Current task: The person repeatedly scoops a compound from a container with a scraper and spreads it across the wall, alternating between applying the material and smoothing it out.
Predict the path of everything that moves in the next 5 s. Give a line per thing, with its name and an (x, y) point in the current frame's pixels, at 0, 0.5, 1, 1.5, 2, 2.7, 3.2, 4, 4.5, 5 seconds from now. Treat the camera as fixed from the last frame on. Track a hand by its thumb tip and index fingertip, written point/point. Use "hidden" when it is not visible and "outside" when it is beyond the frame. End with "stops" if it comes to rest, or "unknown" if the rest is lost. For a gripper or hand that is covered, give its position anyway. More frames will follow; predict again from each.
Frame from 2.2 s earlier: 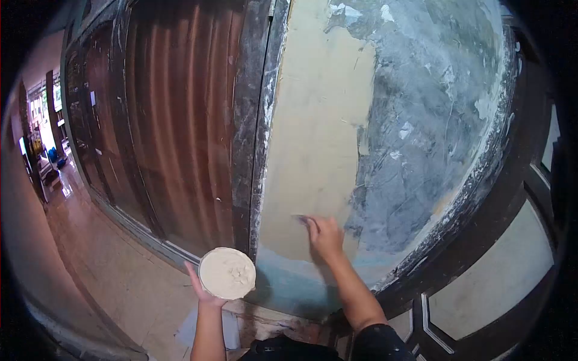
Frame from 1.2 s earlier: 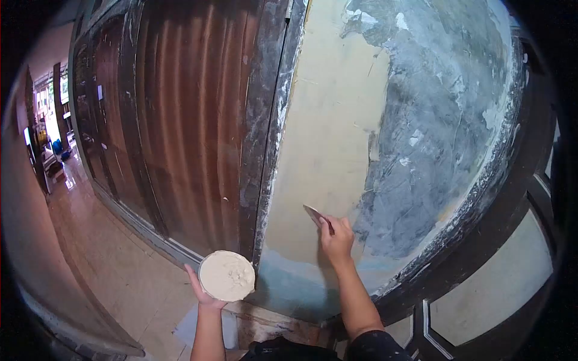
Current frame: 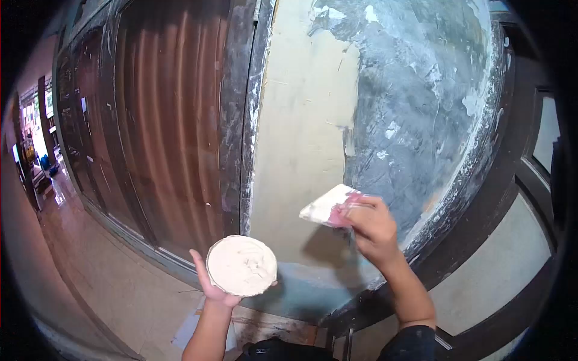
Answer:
round container of cream compound: (242, 266) (271, 263) (278, 271) (286, 291) (255, 292) (247, 286) (246, 286) (247, 277) (274, 266) (291, 268)
red plastic scraper: (331, 208) (331, 239) (332, 244) (323, 225) (315, 215) (314, 213) (308, 218) (330, 207) (327, 246) (336, 253)
left hand: (189, 252)/(240, 237) (213, 243)/(273, 232) (219, 250)/(276, 237) (236, 270)/(288, 263) (204, 277)/(252, 265) (195, 273)/(242, 259) (198, 273)/(241, 260) (193, 264)/(245, 249) (220, 245)/(278, 235) (242, 247)/(294, 242)
right hand: (351, 225)/(345, 215) (341, 270)/(333, 258) (343, 270)/(334, 260) (335, 229)/(335, 223) (322, 209)/(323, 205) (322, 208)/(322, 203) (316, 212)/(317, 208) (352, 214)/(344, 207) (335, 271)/(327, 260) (348, 272)/(343, 264)

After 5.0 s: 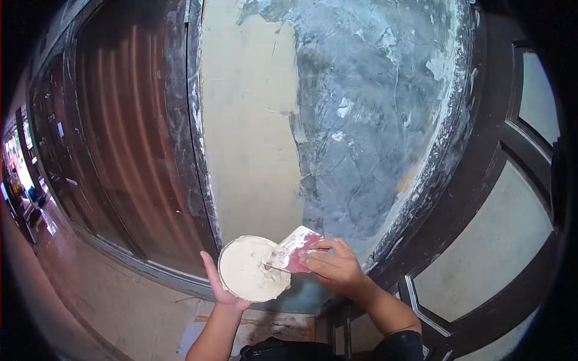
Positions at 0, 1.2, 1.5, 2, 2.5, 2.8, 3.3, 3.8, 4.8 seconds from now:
round container of cream compound: (254, 269) (239, 294) (234, 294) (230, 294) (227, 295) (227, 293) (225, 292) (230, 294) (243, 287)
red plastic scraper: (294, 250) (304, 217) (303, 216) (308, 201) (303, 211) (305, 192) (311, 193) (307, 214) (305, 229)
left hand: (201, 253)/(254, 241) (195, 286)/(231, 272) (190, 287)/(226, 271) (185, 287)/(223, 273) (181, 289)/(219, 273) (182, 288)/(218, 272) (179, 287)/(216, 271) (184, 286)/(220, 271) (196, 276)/(239, 263)
right hand: (312, 269)/(302, 262) (313, 218)/(314, 215) (309, 214)/(311, 211) (316, 201)/(317, 196) (314, 208)/(315, 205) (315, 195)/(314, 193) (322, 191)/(323, 186) (317, 211)/(318, 208) (313, 229)/(316, 225)

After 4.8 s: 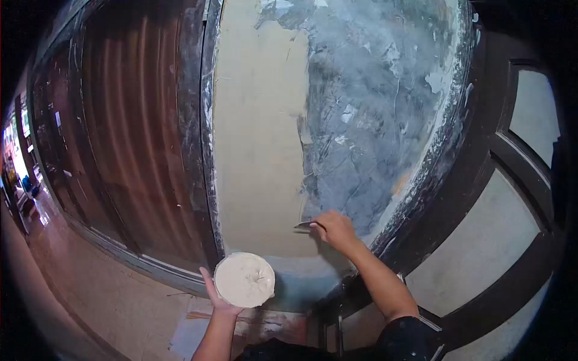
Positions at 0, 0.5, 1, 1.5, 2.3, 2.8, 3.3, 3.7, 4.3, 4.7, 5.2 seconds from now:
round container of cream compound: (245, 280) (241, 283) (247, 267) (247, 261) (298, 258) (299, 259) (280, 269) (256, 277) (237, 276) (234, 278) (228, 281)
red plastic scraper: (305, 226) (304, 231) (298, 250) (311, 240) (347, 242) (343, 245) (323, 253) (328, 237) (312, 224) (310, 218) (313, 205)
left hand: (199, 269)/(241, 256) (192, 275)/(231, 259) (198, 248)/(248, 238) (201, 247)/(244, 233) (252, 243)/(301, 227) (253, 241)/(304, 229) (236, 256)/(282, 242) (214, 270)/(256, 253) (197, 270)/(237, 252) (196, 272)/(232, 254) (190, 279)/(225, 259)
right hand: (313, 225)/(315, 222) (309, 231)/(312, 229) (295, 227)/(291, 229) (319, 232)/(316, 232) (359, 255)/(347, 250) (353, 261)/(343, 256) (339, 264)/(331, 256) (338, 235)/(339, 229) (321, 223)/(320, 219) (319, 217)/(319, 213) (322, 208)/(321, 203)

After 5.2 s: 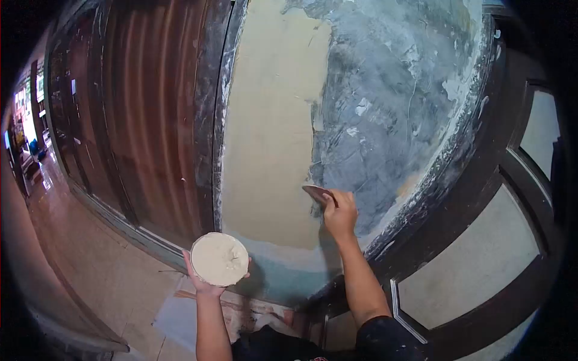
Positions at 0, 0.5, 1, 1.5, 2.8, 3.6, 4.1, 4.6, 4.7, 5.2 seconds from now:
round container of cream compound: (219, 259) (219, 266) (218, 269) (209, 268) (205, 271) (205, 271) (211, 270) (229, 268) (235, 264) (246, 258)
red plastic scraper: (317, 194) (311, 213) (304, 231) (302, 237) (339, 161) (296, 234) (301, 234) (324, 183) (298, 210) (291, 235)
left hand: (182, 251)/(221, 236) (180, 256)/(217, 240) (178, 260)/(215, 245) (171, 262)/(208, 244) (167, 265)/(202, 247) (167, 267)/(201, 248) (174, 264)/(208, 246) (187, 257)/(229, 241) (192, 251)/(237, 237) (200, 242)/(247, 227)
right hand: (325, 198)/(325, 193) (322, 214)/(320, 210) (316, 221)/(315, 218) (308, 234)/(308, 230) (335, 167)/(343, 165) (298, 234)/(303, 229) (305, 235)/(311, 231) (330, 179)/(336, 172) (311, 212)/(309, 204) (301, 258)/(293, 252)

